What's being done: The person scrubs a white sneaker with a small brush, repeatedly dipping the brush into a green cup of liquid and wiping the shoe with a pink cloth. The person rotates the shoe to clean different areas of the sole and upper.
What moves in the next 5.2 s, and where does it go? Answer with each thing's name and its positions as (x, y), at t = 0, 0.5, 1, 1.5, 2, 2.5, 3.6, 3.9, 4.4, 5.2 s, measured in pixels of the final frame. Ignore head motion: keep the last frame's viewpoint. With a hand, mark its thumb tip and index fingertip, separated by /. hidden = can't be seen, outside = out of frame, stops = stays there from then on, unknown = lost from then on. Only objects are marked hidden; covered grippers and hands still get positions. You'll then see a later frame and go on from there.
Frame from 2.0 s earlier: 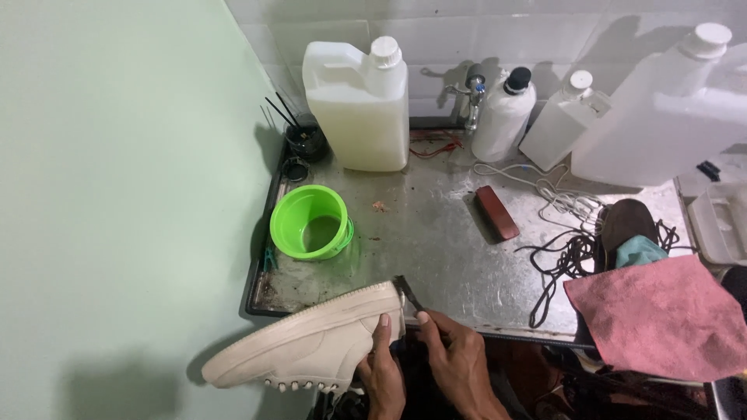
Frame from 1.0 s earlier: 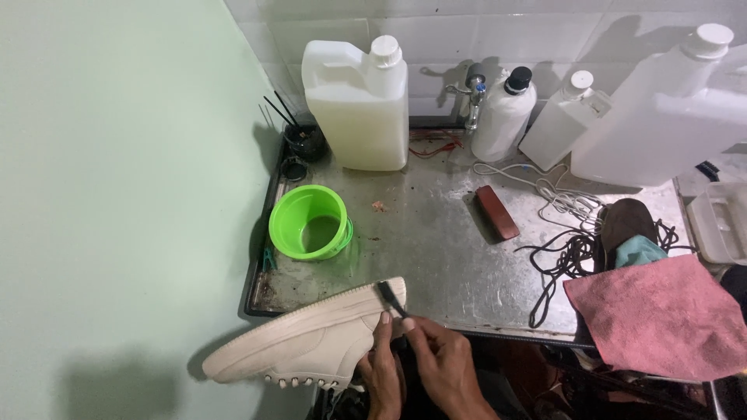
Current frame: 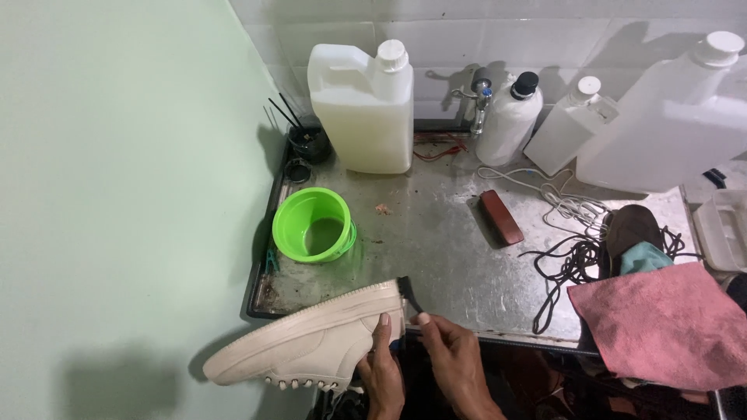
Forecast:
white sneaker: (315, 338) (315, 337) (314, 336) (317, 333) (317, 332) (321, 331) (321, 334) (321, 336) (327, 334) (333, 333)
small black brush: (411, 297) (413, 295) (410, 294) (398, 299) (404, 293) (416, 291) (414, 296) (409, 302) (396, 315) (430, 299)
left hand: (382, 317)/(379, 305) (383, 315)/(375, 308) (386, 314)/(385, 313) (386, 314)/(387, 317) (389, 313)/(383, 302) (391, 315)/(390, 307) (387, 318)/(399, 323) (388, 319)/(402, 327) (389, 320)/(402, 322) (398, 322)/(409, 334)
right hand: (421, 318)/(407, 328) (422, 315)/(409, 326) (420, 314)/(409, 327) (419, 313)/(403, 324) (422, 313)/(412, 321) (427, 313)/(418, 323) (423, 320)/(413, 323) (423, 322)/(415, 333) (420, 330)/(415, 347) (439, 325)/(427, 330)

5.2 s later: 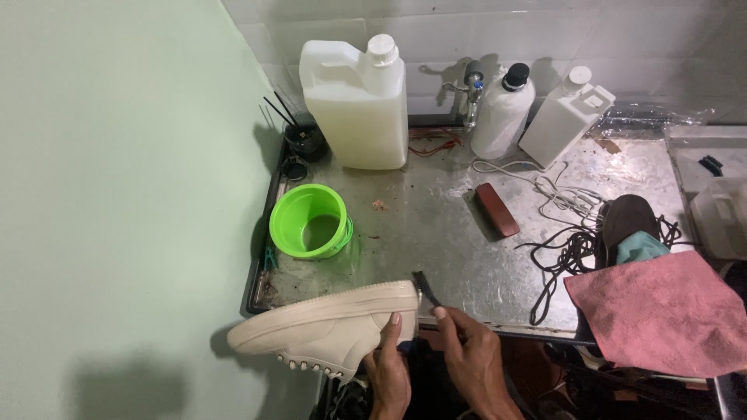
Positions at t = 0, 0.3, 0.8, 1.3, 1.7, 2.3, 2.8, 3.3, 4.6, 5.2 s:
small black brush: (427, 292) (428, 297) (428, 303) (438, 294) (434, 302) (429, 302) (435, 299) (423, 306) (433, 297) (427, 303)
left hand: (395, 315)/(407, 326) (396, 313)/(411, 323) (403, 314)/(416, 314) (405, 314)/(418, 332) (405, 314)/(422, 328) (403, 317)/(411, 310) (403, 320)/(404, 336) (403, 321)/(411, 317) (403, 321)/(410, 312) (404, 323)/(420, 328)
right hand: (435, 316)/(424, 322) (441, 321)/(432, 322) (444, 326)/(432, 332) (446, 324)/(437, 318) (444, 328)/(436, 328) (442, 327)/(434, 328) (443, 324)/(434, 324) (441, 325)/(435, 329) (445, 320)/(439, 316) (441, 326)/(434, 325)

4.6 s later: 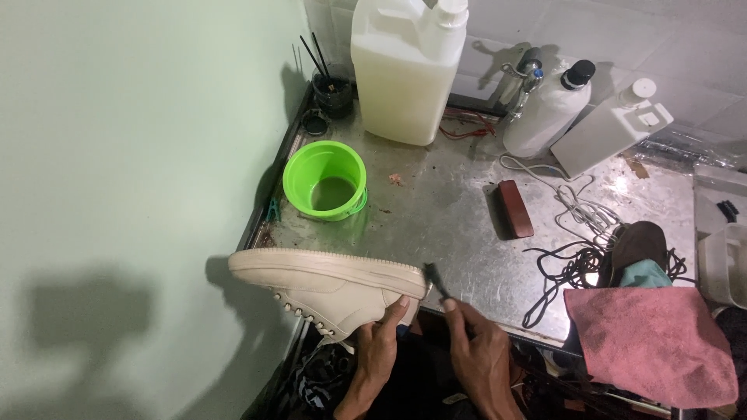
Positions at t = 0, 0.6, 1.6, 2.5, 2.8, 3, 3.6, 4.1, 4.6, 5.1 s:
white sneaker: (331, 288) (331, 290) (328, 291) (326, 293) (329, 290) (336, 292) (348, 280) (335, 291) (324, 290) (334, 285)
small black brush: (438, 282) (431, 288) (435, 283) (432, 285) (423, 290) (461, 275) (490, 269) (332, 182) (327, 180) (322, 178)
left hand: (405, 300)/(411, 293) (405, 302)/(418, 311) (401, 302)/(410, 310) (399, 305)/(409, 304) (399, 302)/(412, 316) (394, 305)/(391, 292) (367, 302)/(342, 257) (356, 303)/(321, 277) (358, 304)/(320, 285) (360, 298)/(330, 266)
right hand: (447, 308)/(439, 303) (442, 313)/(433, 310) (442, 307)/(433, 304) (440, 309)/(432, 307) (441, 310)/(430, 310) (467, 296)/(456, 294) (492, 288)/(484, 282) (352, 193)/(353, 199) (321, 197)/(321, 191) (344, 183)/(350, 191)

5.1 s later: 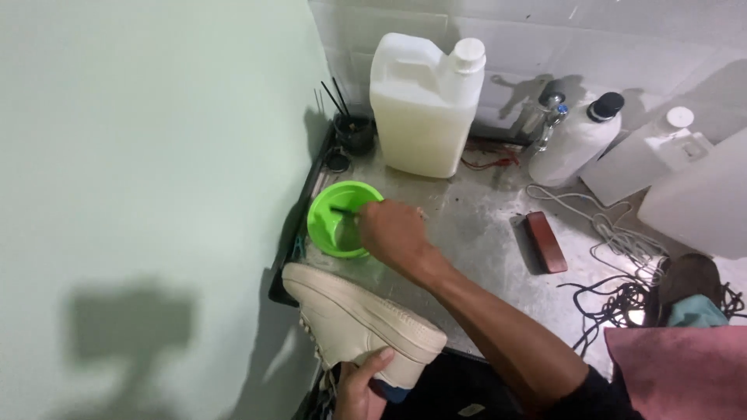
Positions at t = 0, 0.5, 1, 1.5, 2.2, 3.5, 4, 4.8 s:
white sneaker: (360, 324) (333, 327) (346, 314) (347, 332) (378, 324) (365, 318) stops
small black brush: (345, 212) (413, 232) (468, 311) (452, 323) (450, 326) (447, 315) (453, 318) (445, 322)
left hand: (386, 341)/(355, 302) (400, 341)/(385, 325) (437, 330)/(421, 304) (436, 338)/(444, 336) (429, 336)/(431, 350) (409, 324)/(433, 355) (404, 328)/(415, 313) (408, 326)/(434, 334)
right hand: (368, 217)/(373, 225) (427, 255)/(422, 259) (481, 346)/(465, 343) (470, 360)/(452, 351) (466, 360)/(446, 365) (460, 347)/(439, 348) (461, 347)/(440, 347) (456, 356)/(436, 358)

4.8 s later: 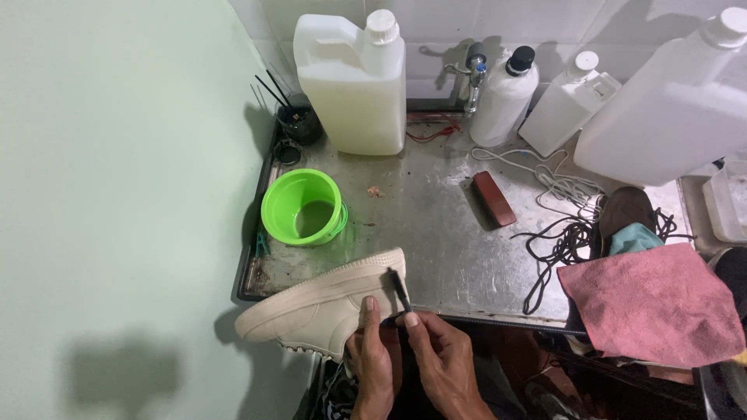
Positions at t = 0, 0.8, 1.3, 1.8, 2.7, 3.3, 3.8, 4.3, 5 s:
white sneaker: (328, 306) (323, 313) (319, 316) (315, 317) (319, 313) (317, 315) (320, 314) (316, 317) (314, 318)
small black brush: (400, 291) (395, 292) (424, 281) (420, 280) (412, 281) (408, 284) (403, 287) (408, 283) (408, 283)
left hand: (368, 302)/(395, 305) (390, 308)/(395, 302) (391, 308)/(386, 294) (388, 306)/(390, 296) (396, 323)/(390, 302) (391, 311)/(393, 301) (389, 309)/(397, 311) (385, 307)/(391, 298) (385, 310)/(378, 294)
right hand: (413, 319)/(397, 326) (415, 315)/(401, 326) (431, 304)/(416, 320) (426, 303)/(411, 322) (422, 305)/(406, 321) (422, 306)/(406, 316) (420, 308)/(406, 321) (421, 303)/(408, 322) (420, 302)/(406, 313)

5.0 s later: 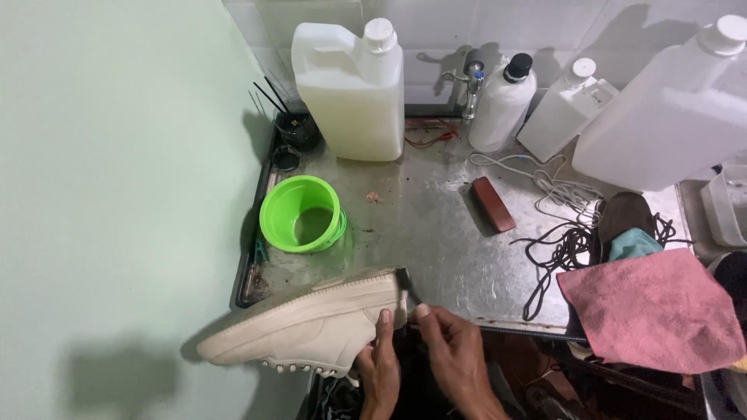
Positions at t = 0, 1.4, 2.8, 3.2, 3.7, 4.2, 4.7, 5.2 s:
white sneaker: (314, 324) (324, 313) (322, 319) (324, 314) (322, 315) (323, 315) (331, 309) (328, 309)
small black brush: (409, 288) (408, 282) (424, 280) (408, 284) (417, 279) stops
left hand: (385, 315)/(378, 299) (389, 307)/(395, 303) (388, 308)/(401, 312) (389, 308)/(398, 304) (388, 306)/(402, 312) (388, 306)/(397, 328) (376, 305)/(398, 297) (377, 302)/(392, 313)
right hand: (421, 308)/(406, 318) (422, 304)/(411, 320) (430, 300)/(416, 311) (419, 307)/(411, 319) (423, 306)/(414, 310) (427, 299)/(413, 311) (435, 292)/(417, 309) (424, 299)/(409, 310)

